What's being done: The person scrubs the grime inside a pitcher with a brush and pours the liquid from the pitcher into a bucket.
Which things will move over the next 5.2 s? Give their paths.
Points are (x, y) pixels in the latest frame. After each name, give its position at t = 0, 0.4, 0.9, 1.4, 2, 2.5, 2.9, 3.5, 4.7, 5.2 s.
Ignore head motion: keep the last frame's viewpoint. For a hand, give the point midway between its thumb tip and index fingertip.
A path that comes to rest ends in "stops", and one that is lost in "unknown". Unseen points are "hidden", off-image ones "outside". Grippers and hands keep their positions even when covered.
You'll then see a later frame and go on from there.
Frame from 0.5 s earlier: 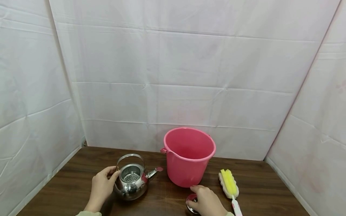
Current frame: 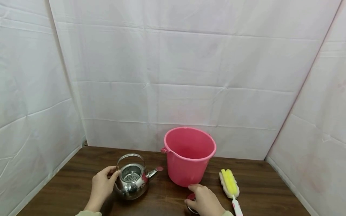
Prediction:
right hand: (187, 192) (187, 192) (186, 192) (185, 192) (184, 192) (183, 193) (181, 192) (180, 192) (174, 191) (171, 191)

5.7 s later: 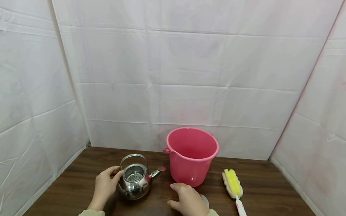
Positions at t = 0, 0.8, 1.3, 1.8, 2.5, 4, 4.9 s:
right hand: (170, 192) (166, 192) (164, 192) (161, 192) (158, 192) (154, 187) (149, 186)

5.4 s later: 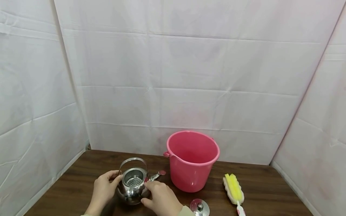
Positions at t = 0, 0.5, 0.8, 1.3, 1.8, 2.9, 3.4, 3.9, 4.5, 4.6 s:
right hand: (145, 189) (144, 188) (144, 188) (142, 188) (141, 189) (136, 188) (136, 188) (135, 185) (136, 182) (136, 180)

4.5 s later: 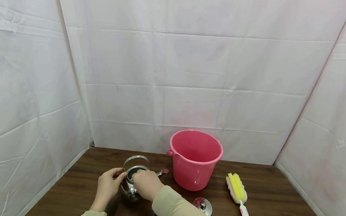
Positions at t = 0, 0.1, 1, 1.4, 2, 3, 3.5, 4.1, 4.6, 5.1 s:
right hand: (139, 179) (139, 178) (139, 176) (139, 176) (139, 174) (141, 172) (142, 172) (142, 175) (145, 177) (147, 180)

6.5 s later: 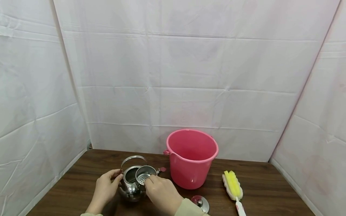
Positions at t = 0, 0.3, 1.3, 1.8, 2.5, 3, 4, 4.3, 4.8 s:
perforated steel tea strainer basket: (146, 176) (147, 176) (152, 177) (156, 177) (162, 180) (165, 181) (173, 185) (174, 186) (177, 189)
right hand: (151, 183) (152, 183) (156, 183) (159, 185) (165, 186) (168, 187) (175, 191) (177, 193) (179, 195)

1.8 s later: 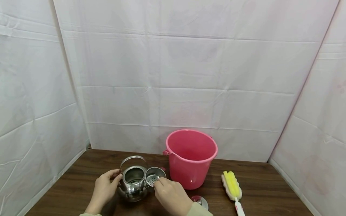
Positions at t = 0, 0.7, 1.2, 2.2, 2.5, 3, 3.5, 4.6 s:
perforated steel tea strainer basket: (155, 178) (161, 180) (164, 181) (172, 185) (173, 187) (176, 190) (178, 191) (179, 195)
right hand: (158, 185) (164, 186) (168, 188) (174, 191) (176, 193) (179, 195) (180, 196) (180, 198)

